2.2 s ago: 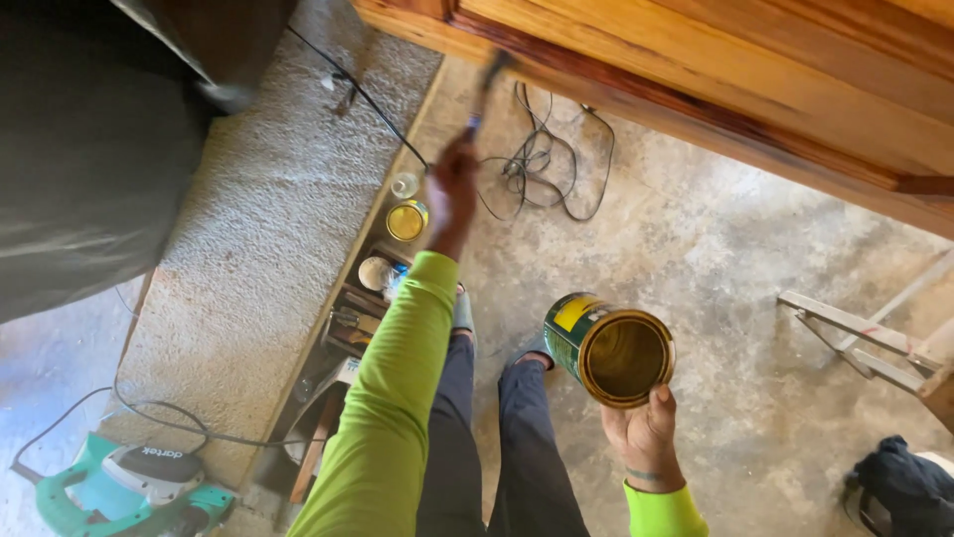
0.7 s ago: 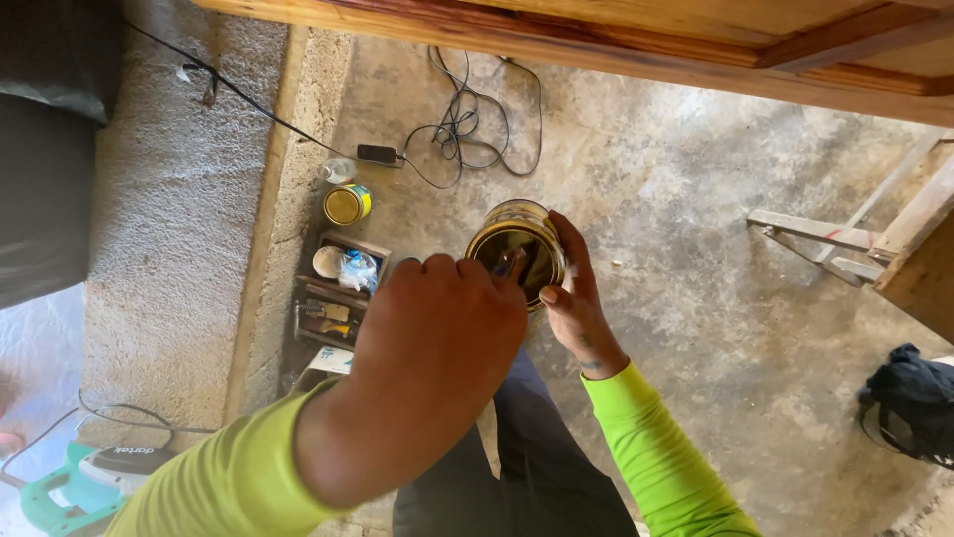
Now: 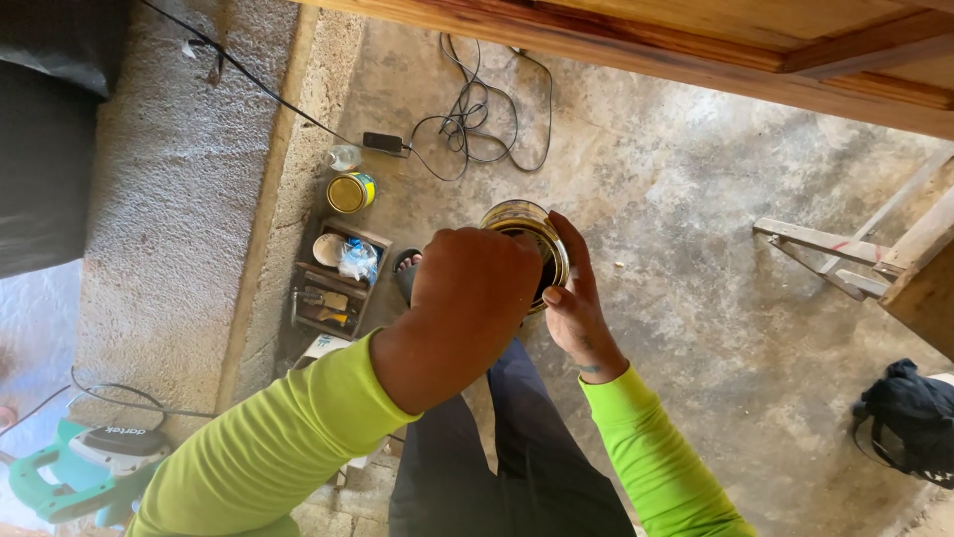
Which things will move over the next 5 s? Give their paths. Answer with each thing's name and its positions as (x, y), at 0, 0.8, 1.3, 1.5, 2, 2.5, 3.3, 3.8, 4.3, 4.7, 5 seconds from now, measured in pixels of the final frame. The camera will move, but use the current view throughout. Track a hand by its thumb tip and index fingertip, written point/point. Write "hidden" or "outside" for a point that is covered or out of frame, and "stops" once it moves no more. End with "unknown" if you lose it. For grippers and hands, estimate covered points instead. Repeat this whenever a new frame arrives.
blue-handled paintbrush: (504, 276) (488, 277) (401, 280) (388, 273) (386, 231) (486, 110) (361, 64) (470, 78) (312, 50) (368, 61) (491, 96)
open green and yellow varnish can: (528, 246) (517, 257) (477, 238) (463, 231) (483, 212) (543, 259) (539, 280) (525, 283) (499, 284) (491, 287) (498, 281)
left hand: (499, 290)/(500, 262) (448, 303)/(439, 284) (352, 321)/(345, 305) (336, 310)/(337, 288) (352, 264)/(353, 242) (461, 149)/(458, 124) (363, 111)/(353, 90) (463, 129)/(454, 107) (313, 97)/(304, 78) (384, 113)/(374, 93) (467, 137)/(466, 113)
right hand: (549, 293)/(551, 216) (547, 283)/(551, 216) (501, 263)/(510, 195) (485, 257)/(495, 188) (503, 240)/(507, 188) (573, 298)/(565, 253) (567, 311)/(566, 252) (551, 314)/(552, 253) (525, 314)/(528, 251) (516, 318)/(518, 254) (524, 313)/(525, 254)

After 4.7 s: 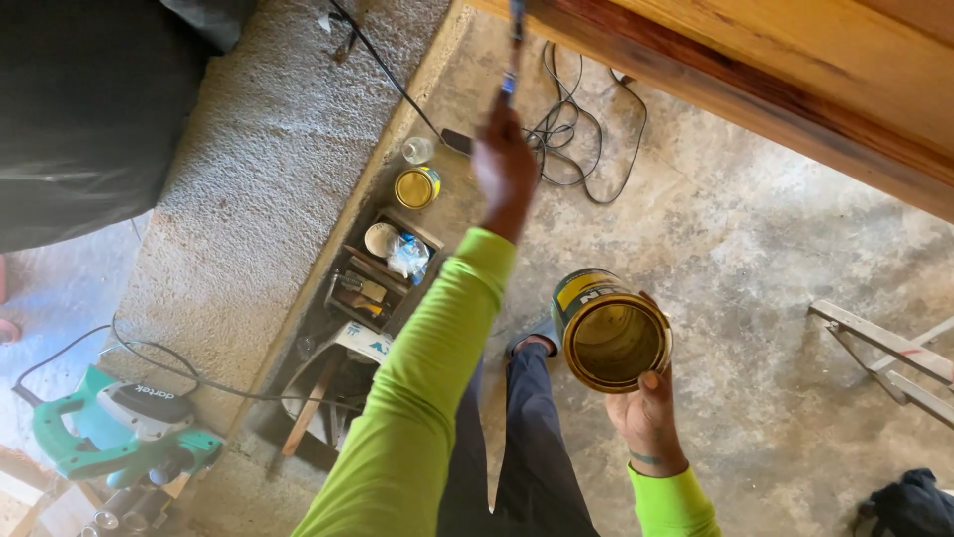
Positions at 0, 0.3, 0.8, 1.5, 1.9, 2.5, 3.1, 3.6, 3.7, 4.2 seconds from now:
blue-handled paintbrush: (513, 60) (632, 124) (586, 69) (625, 96) (524, 51) (559, 60) (580, 63) (462, 35) (496, 42) (609, 92)
open green and yellow varnish can: (611, 331) (616, 324) (615, 327) (618, 328) (619, 333) (625, 330) (642, 336) (666, 345) (669, 343) (674, 350)
left hand: (513, 116)/(506, 93) (594, 160)/(598, 135) (551, 114)/(556, 87) (592, 138)/(591, 116) (501, 92)/(502, 70) (567, 110)/(556, 89) (550, 94)/(560, 73) (468, 67)/(462, 48) (499, 76)/(491, 55) (577, 127)/(580, 102)
right hand: (648, 376)/(638, 299) (652, 370)/(643, 299) (651, 368)/(642, 300) (653, 368)/(644, 300) (651, 372)/(642, 304) (660, 375)/(652, 307) (677, 377)/(666, 309) (700, 388)/(688, 326) (704, 385)/(687, 327) (713, 394)/(698, 320)

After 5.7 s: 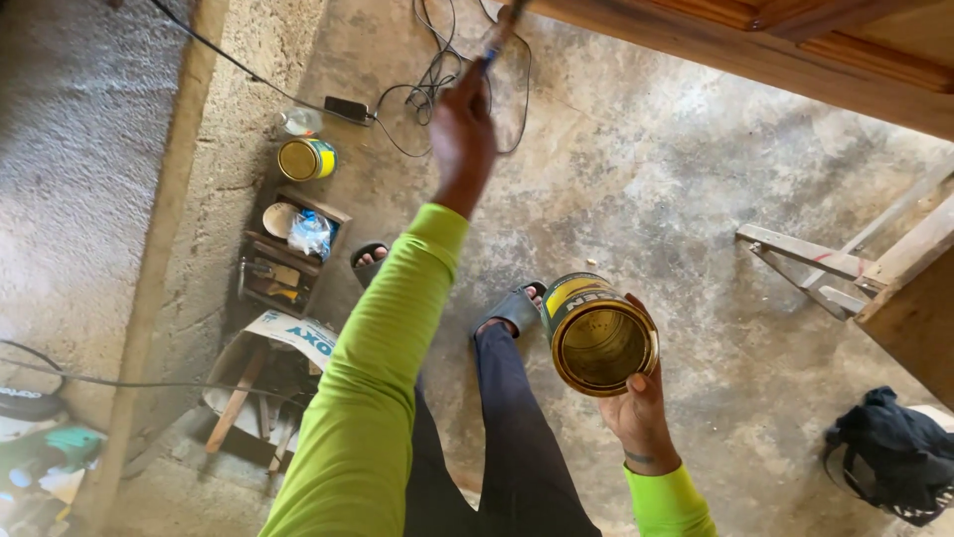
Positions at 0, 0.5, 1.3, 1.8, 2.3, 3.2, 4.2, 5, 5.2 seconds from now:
blue-handled paintbrush: (501, 33) (563, 53) (497, 35) (501, 37) (506, 44) (494, 48) (486, 47) (520, 34) (578, 42)
left hand: (478, 85)/(474, 62) (543, 111)/(538, 94) (504, 87)/(495, 69) (485, 86)/(481, 66) (509, 91)/(502, 74) (499, 95)/(492, 80) (490, 94)/(484, 76) (521, 90)/(508, 65) (579, 99)/(569, 75)
right hand: (635, 376)/(624, 302) (643, 377)/(629, 299) (643, 375)/(630, 298) (637, 375)/(626, 301) (636, 375)/(624, 303) (642, 371)/(629, 298) (640, 375)/(624, 305) (636, 379)/(624, 307) (655, 386)/(640, 316)

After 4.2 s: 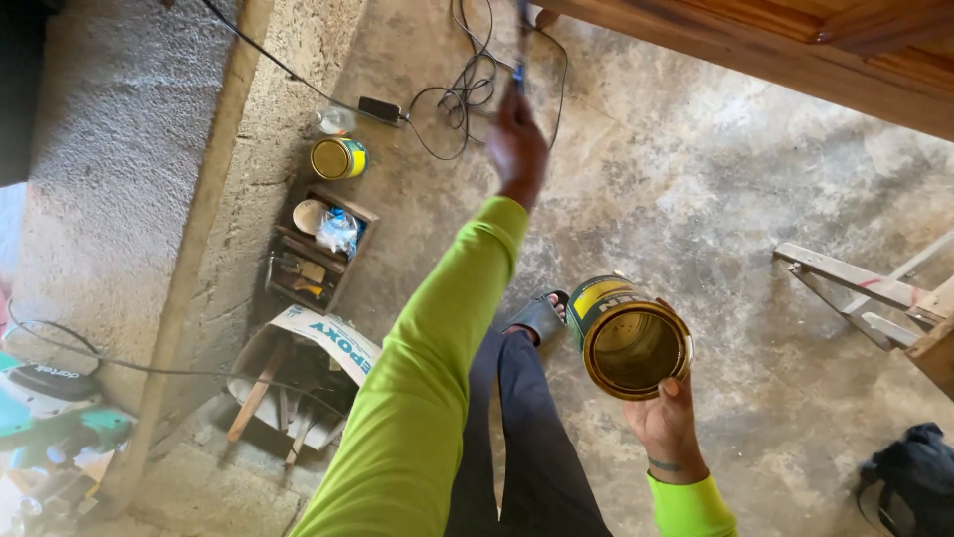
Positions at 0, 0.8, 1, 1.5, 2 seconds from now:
blue-handled paintbrush: (522, 46) (555, 33) (614, 39) (641, 54) (662, 324)
open green and yellow varnish can: (629, 337) (625, 337) (645, 344) (667, 349) (696, 320)
left hand: (524, 94)/(518, 76) (555, 88)/(543, 64) (614, 98)/(604, 73) (613, 107)/(613, 84) (608, 356)/(598, 329)
right hand: (668, 380)/(654, 309) (664, 385)/(654, 311) (684, 393)/(671, 320) (712, 398)/(694, 318) (737, 366)/(732, 285)

